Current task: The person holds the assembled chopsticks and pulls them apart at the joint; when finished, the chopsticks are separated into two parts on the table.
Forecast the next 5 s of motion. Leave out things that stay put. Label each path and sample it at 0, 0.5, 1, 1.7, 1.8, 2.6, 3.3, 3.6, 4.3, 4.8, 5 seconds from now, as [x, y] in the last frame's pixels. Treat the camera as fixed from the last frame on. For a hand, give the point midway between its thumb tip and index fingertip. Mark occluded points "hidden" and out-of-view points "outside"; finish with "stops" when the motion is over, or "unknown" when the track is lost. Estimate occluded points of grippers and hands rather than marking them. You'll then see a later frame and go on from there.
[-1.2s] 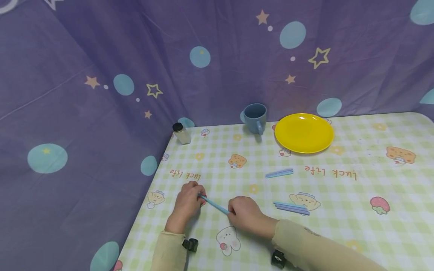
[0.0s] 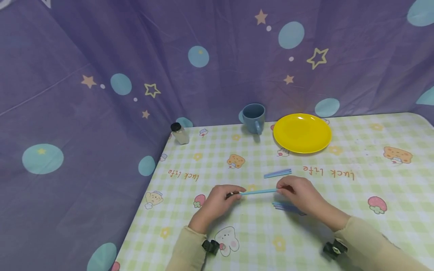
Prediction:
light blue chopstick tip half: [245, 193] [262, 194] [270, 194] [270, 192] [270, 192] [271, 192] [272, 192] [272, 192] [262, 183] [260, 177] [262, 177]
light blue chopstick handle half: [270, 190] [286, 192] [285, 194] [284, 192] [284, 192] [284, 192] [285, 192] [286, 192] [300, 186] [297, 189] [294, 191]
left hand: [239, 194] [256, 194] [270, 194] [269, 191] [269, 191] [270, 191] [270, 191] [269, 190] [257, 182] [254, 177] [255, 177]
right hand: [272, 192] [283, 194] [277, 195] [276, 192] [276, 192] [276, 192] [277, 192] [278, 191] [294, 188] [295, 190] [294, 195]

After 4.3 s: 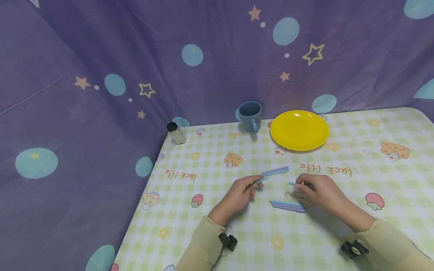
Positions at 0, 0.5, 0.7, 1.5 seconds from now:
light blue chopstick tip half: [259, 181] [257, 176] [259, 176] [278, 174]
light blue chopstick handle half: [296, 184] [294, 188] [291, 189] [281, 198]
left hand: [254, 181] [251, 176] [252, 176] [267, 176]
right hand: [290, 187] [292, 189] [291, 193] [283, 199]

